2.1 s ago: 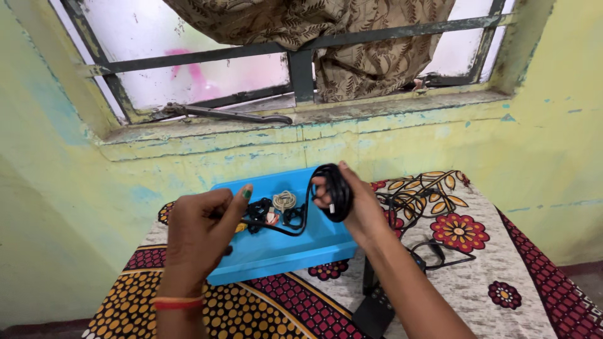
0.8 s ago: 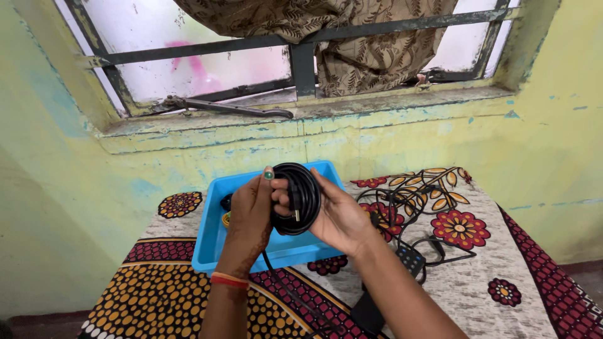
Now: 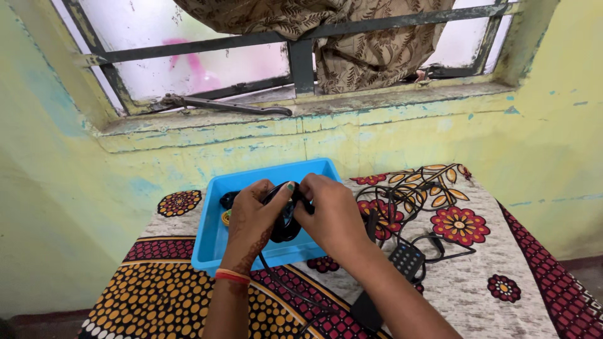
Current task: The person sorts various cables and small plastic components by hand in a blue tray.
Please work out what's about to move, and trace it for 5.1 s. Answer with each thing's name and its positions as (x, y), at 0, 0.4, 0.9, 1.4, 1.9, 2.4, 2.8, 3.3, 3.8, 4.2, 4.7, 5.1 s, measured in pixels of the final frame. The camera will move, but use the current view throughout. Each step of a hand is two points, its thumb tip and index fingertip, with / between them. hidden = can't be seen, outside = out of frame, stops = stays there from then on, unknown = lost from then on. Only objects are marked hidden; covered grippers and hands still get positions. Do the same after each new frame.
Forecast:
coiled black USB cable: (285, 212) (266, 207) (271, 202) (272, 206) (273, 204) (270, 202) (272, 203) (283, 211) (278, 210) (282, 216) (290, 215) (276, 211)
left hand: (290, 184)/(270, 208) (262, 179)/(262, 202) (260, 178)/(258, 198) (259, 182)/(266, 191) (258, 183)/(262, 193) (254, 180)/(259, 190) (256, 183)/(263, 190) (272, 185)/(278, 200) (267, 184)/(264, 205) (274, 193)/(280, 208) (287, 207)/(292, 206) (266, 191)/(271, 206)
right hand: (297, 203)/(305, 192) (322, 177)/(323, 171) (322, 164)/(324, 156) (320, 182)/(315, 175) (325, 177)/(319, 170) (299, 206)/(291, 206) (298, 206)/(288, 204) (287, 212)/(281, 204) (276, 214)/(285, 181) (281, 210)/(285, 197) (293, 198)/(297, 192) (282, 204)/(284, 195)

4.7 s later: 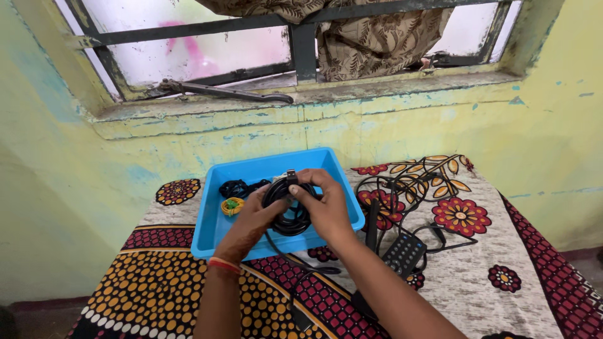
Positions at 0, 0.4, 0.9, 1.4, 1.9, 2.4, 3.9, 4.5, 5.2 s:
coiled black USB cable: (289, 205) (275, 201) (261, 177) (305, 182) (289, 181) (286, 177) (262, 197) (281, 177) (278, 180)
left hand: (287, 197)/(291, 196) (265, 181)/(269, 196) (244, 169)/(242, 177) (300, 179)/(297, 176) (273, 163)/(275, 171) (269, 157)/(267, 165) (255, 172)/(263, 169) (266, 161)/(270, 170) (267, 158)/(265, 171)
right hand: (293, 188)/(296, 182) (282, 194)/(284, 185) (316, 170)/(311, 173) (329, 179)/(324, 180) (308, 180)/(300, 180) (306, 174)/(284, 181) (276, 191)/(269, 195) (301, 174)/(293, 174) (292, 181)/(292, 176)

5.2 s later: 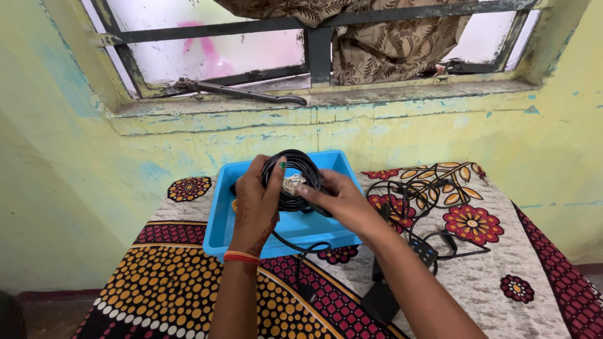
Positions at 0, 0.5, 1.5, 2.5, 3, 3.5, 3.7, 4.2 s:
coiled black USB cable: (292, 181) (295, 179) (282, 193) (297, 182) (281, 199) (282, 170) (282, 175) (293, 177)
left hand: (283, 158)/(280, 171) (283, 167)/(284, 176) (276, 177)/(275, 171) (276, 161)/(278, 176) (271, 175)/(263, 182) (263, 156)/(265, 177) (261, 156)/(268, 174) (266, 164)/(282, 169)
right hand: (306, 182)/(305, 177) (311, 173)/(304, 175) (284, 181)/(279, 188) (302, 169)/(296, 171) (277, 192)/(278, 173) (288, 167)/(288, 170) (287, 172)/(289, 166) (299, 172)/(293, 168)

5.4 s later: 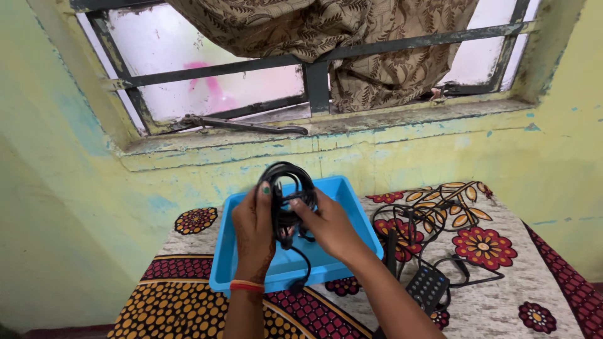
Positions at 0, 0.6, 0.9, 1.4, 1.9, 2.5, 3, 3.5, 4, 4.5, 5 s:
coiled black USB cable: (286, 195) (261, 186) (300, 203) (310, 212) (302, 206) (296, 213) (285, 218) (275, 221) (286, 217) (270, 221) (285, 231)
left hand: (266, 190)/(279, 198) (226, 188)/(246, 190) (265, 193)/(284, 204) (309, 201)/(299, 210) (292, 195)/(293, 191) (280, 192)/(279, 207) (276, 203)/(276, 215) (267, 210)/(265, 217) (273, 205)/(267, 212) (260, 209)/(267, 220) (276, 217)/(284, 215)
right hand: (297, 199)/(294, 199) (314, 197)/(311, 194) (311, 188)/(318, 171) (311, 189)/(310, 187) (305, 191)/(301, 173) (308, 206)/(298, 200) (292, 220)/(288, 217) (290, 214)/(278, 196) (299, 199)/(301, 194) (319, 184)/(316, 189) (295, 201)/(293, 198)

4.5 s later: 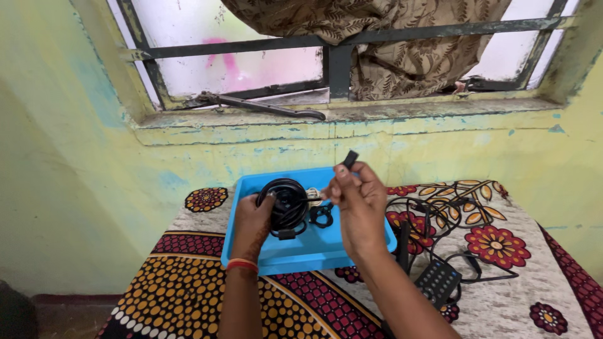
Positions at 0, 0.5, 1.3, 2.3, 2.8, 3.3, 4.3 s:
coiled black USB cable: (284, 204) (298, 215) (297, 211) (269, 209) (296, 204) (294, 210) (291, 214)
left hand: (273, 192)/(279, 203) (289, 200)/(297, 199) (286, 188)/(285, 193) (246, 185)/(256, 194) (286, 167)/(294, 181) (288, 178)/(296, 191) (287, 184)/(286, 195)
right hand: (340, 168)/(336, 174) (312, 185)/(310, 181) (350, 169)/(341, 195) (333, 196)/(323, 219) (325, 208)/(322, 214) (307, 222)/(298, 209) (322, 200)/(305, 210)

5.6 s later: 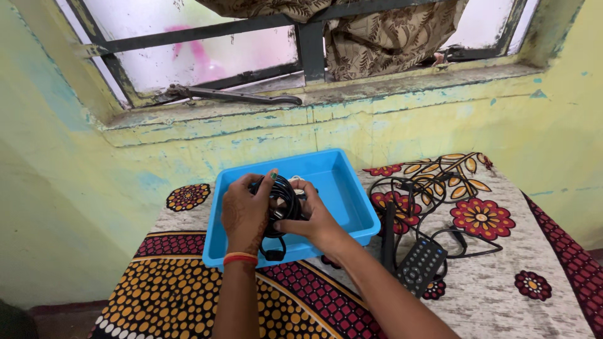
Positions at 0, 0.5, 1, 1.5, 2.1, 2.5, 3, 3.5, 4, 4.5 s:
coiled black USB cable: (278, 204) (284, 208) (280, 206) (276, 211) (258, 198) (252, 193) (307, 192) (282, 191) (231, 185) (230, 188)
left hand: (273, 173)/(265, 182) (284, 174)/(279, 196) (270, 173)/(270, 203) (278, 186)/(281, 198) (258, 174)/(252, 189) (252, 167)/(250, 185) (318, 173)/(305, 176) (287, 167)/(277, 176) (227, 159)/(221, 170) (225, 162)/(221, 176)
right hand: (280, 225)/(288, 187) (287, 211)/(290, 199) (286, 204)/(285, 180) (282, 212)/(279, 200) (280, 198)/(276, 191) (295, 178)/(282, 191) (331, 172)/(324, 178) (313, 183)/(308, 183) (296, 181)/(287, 183) (277, 188)/(268, 193)

